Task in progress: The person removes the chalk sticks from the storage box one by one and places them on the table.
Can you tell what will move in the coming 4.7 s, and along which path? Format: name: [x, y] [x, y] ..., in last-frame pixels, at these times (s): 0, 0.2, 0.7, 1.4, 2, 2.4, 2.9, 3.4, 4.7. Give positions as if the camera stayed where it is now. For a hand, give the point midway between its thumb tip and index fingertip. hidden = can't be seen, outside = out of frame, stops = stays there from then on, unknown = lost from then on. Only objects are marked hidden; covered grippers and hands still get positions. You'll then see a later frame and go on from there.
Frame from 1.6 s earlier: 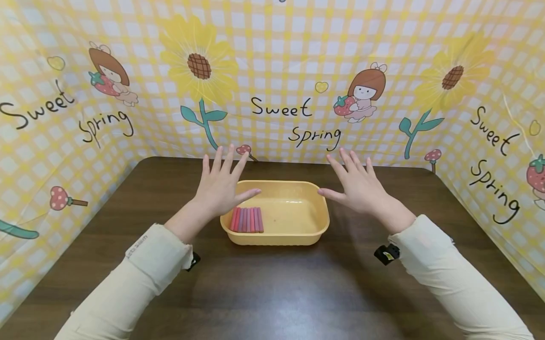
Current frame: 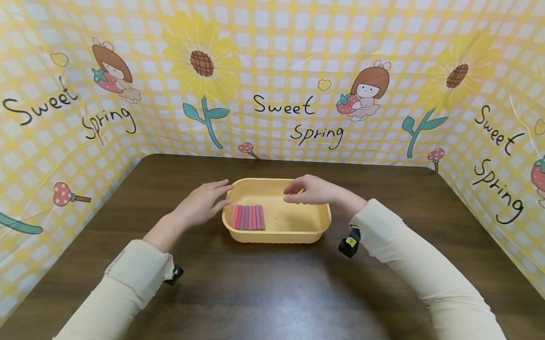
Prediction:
pink chalk stick: [262, 217] [262, 217] [262, 217] [262, 217] [262, 217] [262, 217] [262, 219] [264, 219] [272, 201]
right hand: [276, 197] [272, 197] [264, 194] [258, 195] [255, 200] [253, 209] [254, 211] [256, 211] [261, 194]

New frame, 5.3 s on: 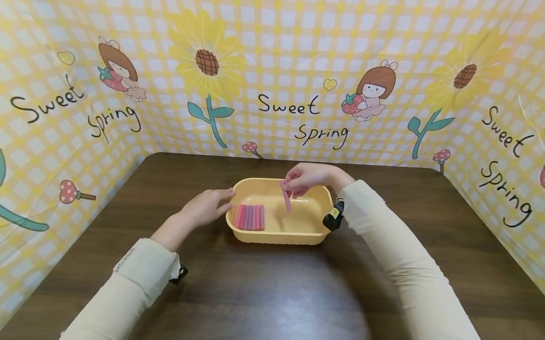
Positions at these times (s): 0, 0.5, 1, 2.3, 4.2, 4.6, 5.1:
pink chalk stick: [286, 196] [297, 195] [314, 200] [346, 209] [346, 222] stops
right hand: [276, 190] [287, 191] [305, 194] [336, 202] [335, 216] stops

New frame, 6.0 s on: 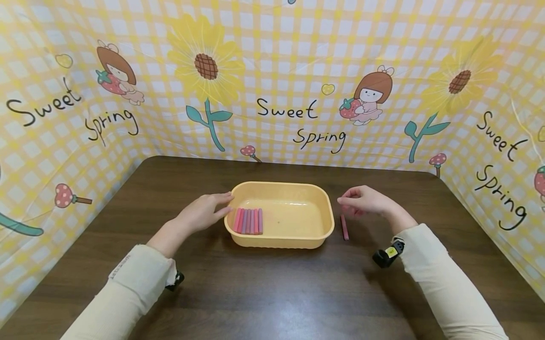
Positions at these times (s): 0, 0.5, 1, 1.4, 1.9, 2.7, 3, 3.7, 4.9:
right hand: [330, 202] [319, 195] [301, 192] [284, 192] [269, 195] [259, 203] [257, 212] [253, 215] [256, 212]

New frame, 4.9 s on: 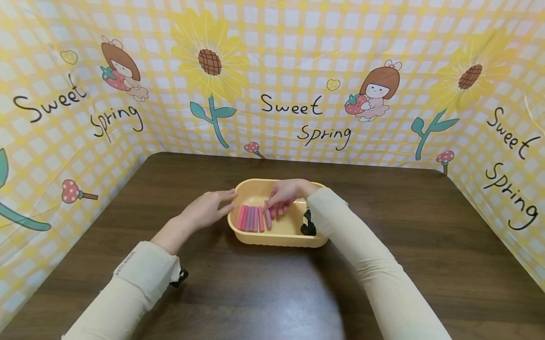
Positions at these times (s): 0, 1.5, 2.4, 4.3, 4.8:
mauve chalk stick: [268, 216] [286, 200] [305, 198] [357, 216] [357, 223]
right hand: [259, 209] [276, 194] [295, 192] [345, 208] [346, 215]

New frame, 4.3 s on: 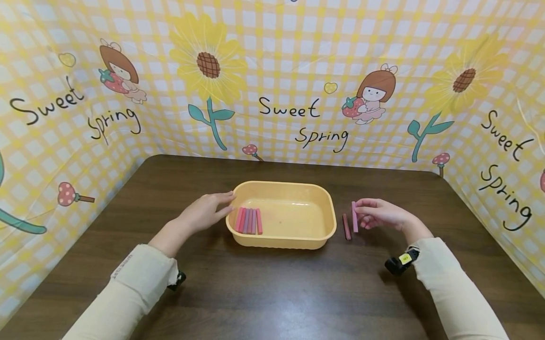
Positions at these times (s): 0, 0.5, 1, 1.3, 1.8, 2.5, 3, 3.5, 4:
right hand: [343, 210] [344, 216] [342, 218] [341, 218] [343, 218] [334, 203] [315, 198] [292, 194] [274, 196]

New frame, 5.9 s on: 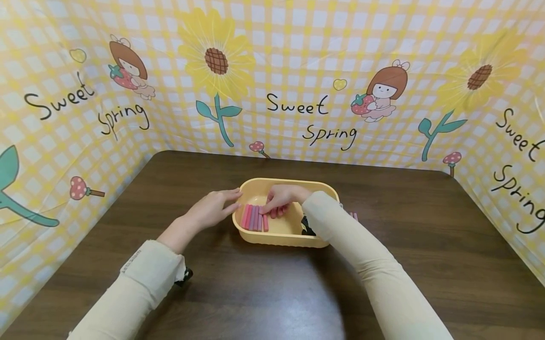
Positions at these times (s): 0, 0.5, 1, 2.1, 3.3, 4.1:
coral pink chalk stick: [266, 220] [268, 220] [272, 214] [292, 201] [330, 195] [359, 209]
right hand: [257, 213] [259, 213] [263, 208] [283, 193] [321, 189] [347, 201]

